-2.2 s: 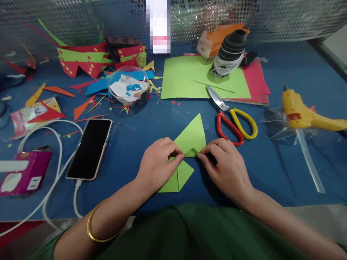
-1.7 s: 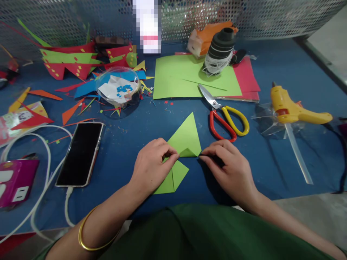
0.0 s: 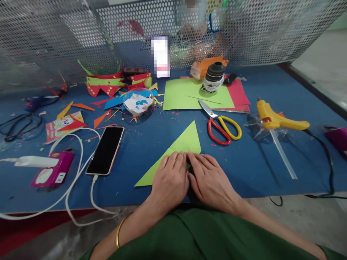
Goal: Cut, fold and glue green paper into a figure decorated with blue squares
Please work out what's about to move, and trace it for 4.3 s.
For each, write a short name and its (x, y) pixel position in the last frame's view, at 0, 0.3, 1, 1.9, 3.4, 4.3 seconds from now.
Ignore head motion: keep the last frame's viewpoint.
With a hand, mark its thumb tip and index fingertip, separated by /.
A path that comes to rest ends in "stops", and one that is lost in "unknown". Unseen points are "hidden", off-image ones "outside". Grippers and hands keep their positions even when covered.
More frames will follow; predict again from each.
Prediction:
right hand: (189, 173)/(186, 155) (191, 172)/(186, 156) (190, 174)/(189, 153) (190, 176)/(195, 153) (184, 177)/(189, 154) (198, 158)/(190, 152)

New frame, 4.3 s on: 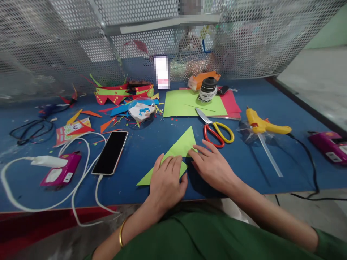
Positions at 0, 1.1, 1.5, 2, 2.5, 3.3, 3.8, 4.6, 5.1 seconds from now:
folded green paper figure: (176, 155) (173, 152) (169, 152) (182, 156) stops
left hand: (183, 172)/(184, 158) (165, 167)/(167, 170) (155, 161)/(158, 164) (170, 164)/(171, 166) (170, 162)/(171, 164) (165, 161)/(167, 163) (163, 161)/(166, 161) (168, 161)/(168, 163) (169, 159)/(167, 162)
right hand: (195, 159)/(188, 153) (182, 159)/(183, 158) (180, 148)/(182, 147) (193, 156)/(192, 153) (181, 158)/(181, 160) stops

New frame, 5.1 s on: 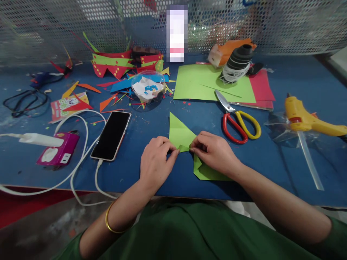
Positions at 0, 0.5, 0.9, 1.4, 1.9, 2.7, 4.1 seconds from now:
left hand: (176, 150)/(174, 153) (175, 149)/(172, 152) (174, 152)/(174, 153) (176, 150)/(174, 153) (178, 151)/(179, 150) (189, 170)/(188, 152) (183, 172)/(180, 152)
right hand: (193, 149)/(194, 151) (193, 149)/(193, 150) (193, 149)/(193, 151) (193, 148)/(193, 150) (193, 149)/(193, 150) (203, 153)/(191, 143) (199, 169)/(189, 154)

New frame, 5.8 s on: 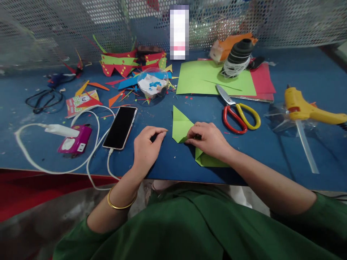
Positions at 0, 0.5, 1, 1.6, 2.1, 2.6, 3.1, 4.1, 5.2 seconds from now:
folded green paper figure: (190, 136) (189, 136) (190, 136) (190, 136) (192, 136) (196, 139) (197, 138) (197, 140) (194, 139)
left hand: (165, 133)/(169, 133) (178, 140)/(177, 142) (176, 140)/(176, 143) (179, 144)/(181, 139) (190, 159)/(185, 141) (200, 162)/(192, 141) (206, 166)/(193, 141) (203, 171)/(198, 146) (196, 160)/(190, 140)
right hand: (186, 141)/(189, 141) (186, 139)/(190, 141) (188, 138)/(189, 137) (188, 138)/(188, 136) (190, 137)/(188, 137) (210, 137)/(204, 131) (216, 151)/(207, 144) (211, 167)/(198, 157) (186, 170)/(190, 142)

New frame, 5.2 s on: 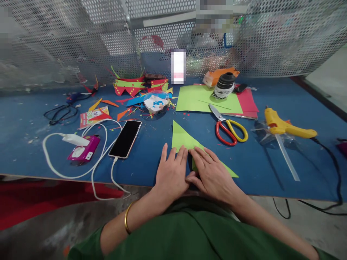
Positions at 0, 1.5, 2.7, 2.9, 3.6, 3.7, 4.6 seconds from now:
folded green paper figure: (191, 149) (194, 148) (195, 151) (196, 151) (193, 151) (193, 150) (193, 138)
left hand: (194, 169)/(188, 150) (194, 167)/(190, 151) (186, 165)/(193, 152) (185, 165)/(193, 152) (175, 155)/(177, 149) (174, 154)/(176, 148) (181, 141)/(178, 132)
right hand: (184, 178)/(188, 152) (193, 179)/(193, 152) (191, 202)/(192, 171) (199, 201)/(195, 176) (184, 136)/(186, 132) (183, 134)/(185, 129) (212, 120)/(212, 124)

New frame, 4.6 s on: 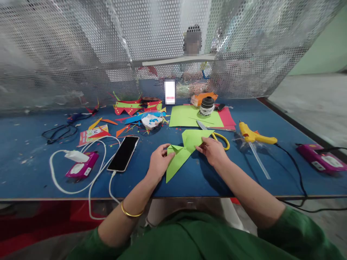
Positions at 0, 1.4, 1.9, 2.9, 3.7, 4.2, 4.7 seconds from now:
folded green paper figure: (185, 149) (180, 159) (183, 161) (183, 162) (183, 163) (184, 160) (187, 157)
left hand: (175, 153)/(172, 145) (169, 156)/(173, 155) (180, 169)/(180, 158) (180, 170)/(180, 158) (180, 170)/(180, 158) (184, 151)/(181, 155) (187, 152)/(185, 154)
right hand: (200, 134)/(200, 137) (192, 161)/(185, 155) (192, 167)/(187, 159) (192, 166)/(183, 152) (192, 166)/(187, 155) (202, 167)/(200, 154) (262, 136)/(254, 133)

